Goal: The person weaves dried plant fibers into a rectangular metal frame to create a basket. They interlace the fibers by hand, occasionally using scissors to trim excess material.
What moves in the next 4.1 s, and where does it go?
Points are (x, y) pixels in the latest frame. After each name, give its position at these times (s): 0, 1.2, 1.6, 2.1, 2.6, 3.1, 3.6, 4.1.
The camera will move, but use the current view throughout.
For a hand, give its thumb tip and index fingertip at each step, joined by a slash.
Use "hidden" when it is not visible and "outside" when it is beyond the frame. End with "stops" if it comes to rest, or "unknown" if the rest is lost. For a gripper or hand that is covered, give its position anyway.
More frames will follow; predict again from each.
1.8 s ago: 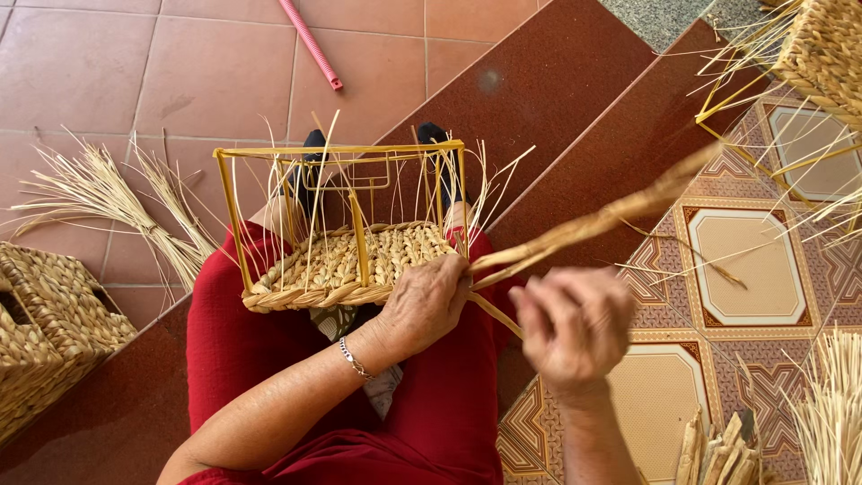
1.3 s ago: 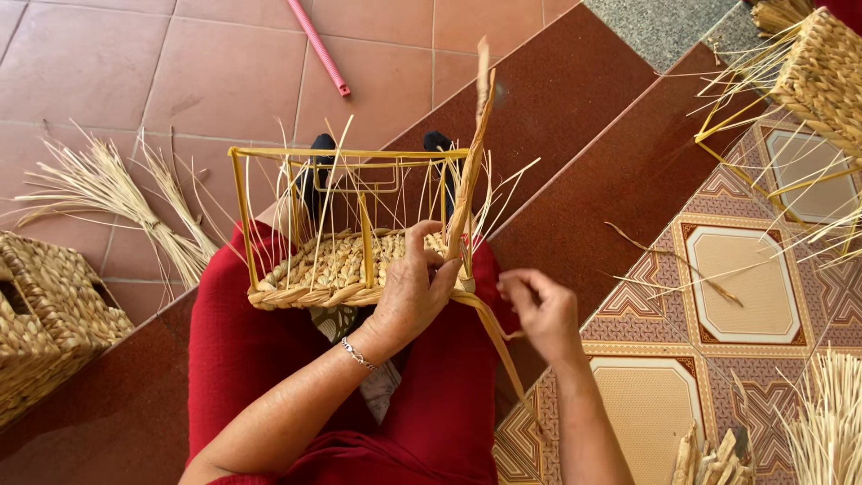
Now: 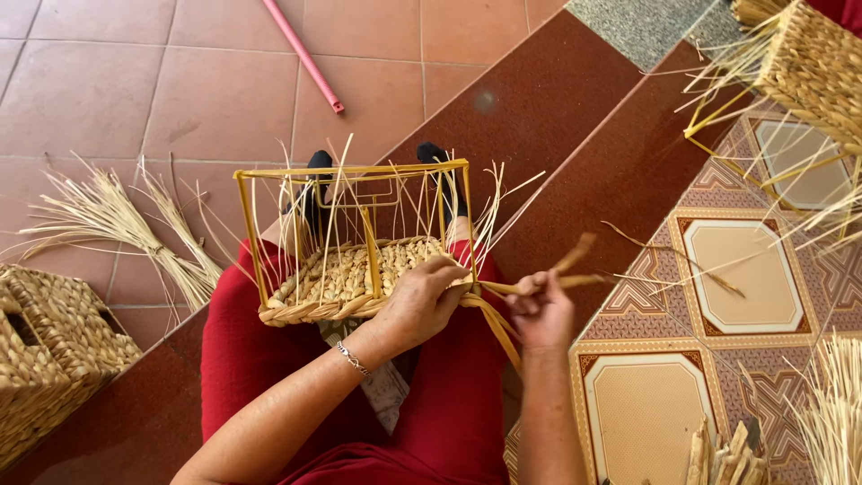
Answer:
left hand: (465, 286)/(468, 275) (452, 289)/(473, 295) (463, 316)/(464, 320) (455, 314)/(449, 321) (444, 320)/(447, 321) (452, 362)/(487, 344) (474, 250)/(444, 203) (431, 280)/(447, 290)
right hand: (558, 268)/(542, 280) (491, 288)/(484, 283) (506, 282)/(489, 275) (508, 264)/(495, 270) (506, 262)/(494, 267) (457, 251)/(460, 241) (483, 245)/(460, 252) (463, 257)/(466, 246)

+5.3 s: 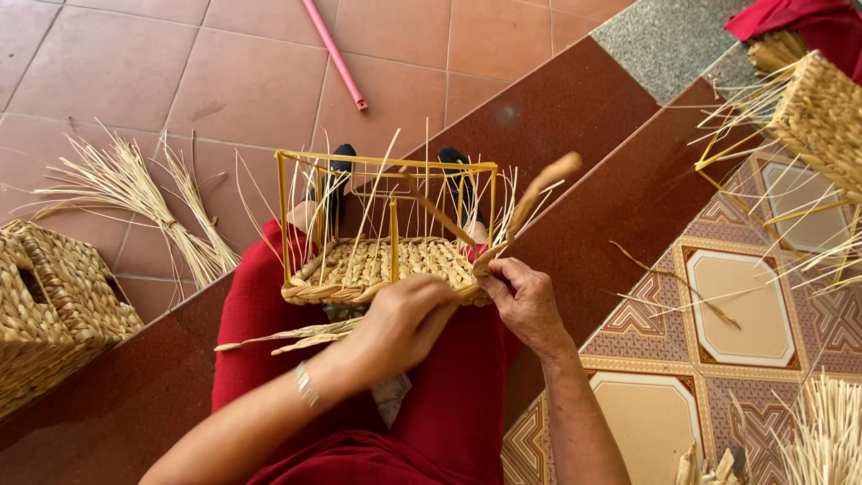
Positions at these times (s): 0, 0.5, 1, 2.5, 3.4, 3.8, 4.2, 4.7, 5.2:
left hand: (449, 311)/(451, 305) (466, 295)/(450, 299) (432, 295)/(421, 278) (472, 290)/(457, 258) (398, 293)/(403, 277) (386, 313)/(411, 280) (407, 300)/(414, 290) (449, 279)/(434, 243) (412, 311)/(398, 262)
right hand: (481, 279)/(479, 273) (482, 282)/(473, 273) (478, 292)/(472, 282) (476, 281)/(471, 272) (457, 274)/(461, 274) (459, 267)/(468, 252) (447, 295)/(439, 275) (453, 281)/(448, 271) (440, 283)/(436, 278)

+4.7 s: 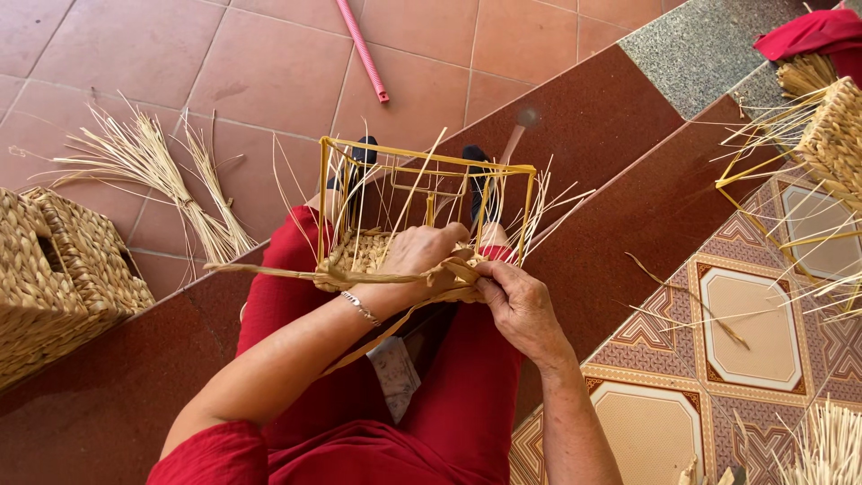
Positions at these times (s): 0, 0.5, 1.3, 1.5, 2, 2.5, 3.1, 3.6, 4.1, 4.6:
partly woven basket on yellow metal frame: (420, 236) (422, 236) (433, 237) (434, 233) (432, 235) (423, 222) (431, 233) (445, 246) (410, 231) (396, 218)
bundle of thick flat dried fibers: (706, 477) (706, 477) (706, 477) (706, 477) (706, 477) outside outside (621, 430) stops
long dried fiber strand: hidden hidden hidden hidden hidden hidden hidden (462, 365) (221, 315) (313, 255)
left hand: (473, 278)/(460, 241) (437, 307)/(426, 257) (395, 283)/(393, 273) (399, 279)/(395, 270) (399, 272)/(391, 268) (388, 264)/(384, 260) (389, 273)/(384, 269) (453, 356)/(461, 329) (39, 151)/(48, 143) (431, 269)/(423, 260)
right hand: (478, 280)/(473, 270) (464, 281)/(460, 276) (578, 294)/(576, 289) (633, 413)/(643, 411) outside outside (606, 439)/(610, 441) (476, 394)/(478, 389) (464, 276)/(468, 258) (453, 287)/(456, 281)

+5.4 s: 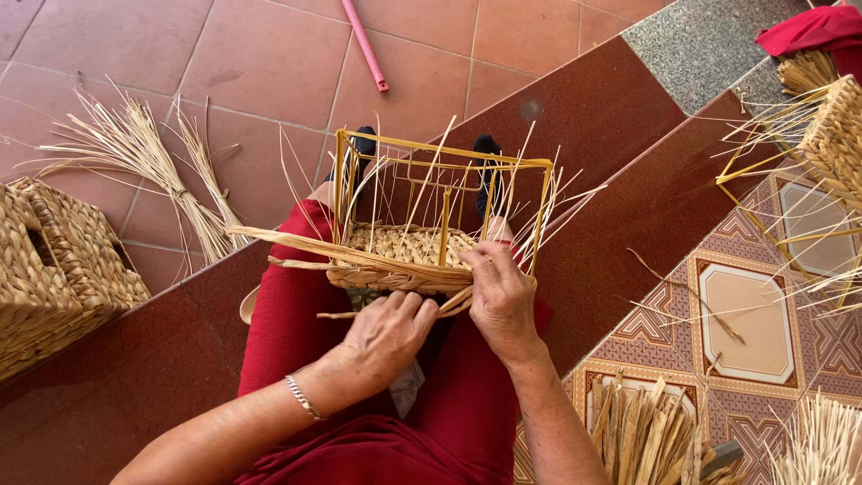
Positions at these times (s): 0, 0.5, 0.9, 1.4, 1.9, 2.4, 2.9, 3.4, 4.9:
long dried fiber strand: (343, 253) (325, 250) (292, 288) (286, 313) (283, 348) (293, 343) (289, 346) (287, 169) (268, 307)
left hand: (416, 322)/(424, 307) (437, 297)/(452, 275) (440, 263)/(446, 244) (417, 271)/(431, 235) (404, 276)/(407, 275) (360, 276)/(354, 248) (384, 341)/(380, 295) (408, 299)/(422, 286) (374, 308)/(369, 276)
right hand: (476, 265)/(464, 249) (460, 272)/(465, 266) (463, 267)/(461, 259) (466, 269)/(458, 256) (430, 255)/(445, 251) (435, 256)/(457, 241) (434, 271)/(425, 258) (441, 270)/(440, 268) (431, 267)/(434, 241)

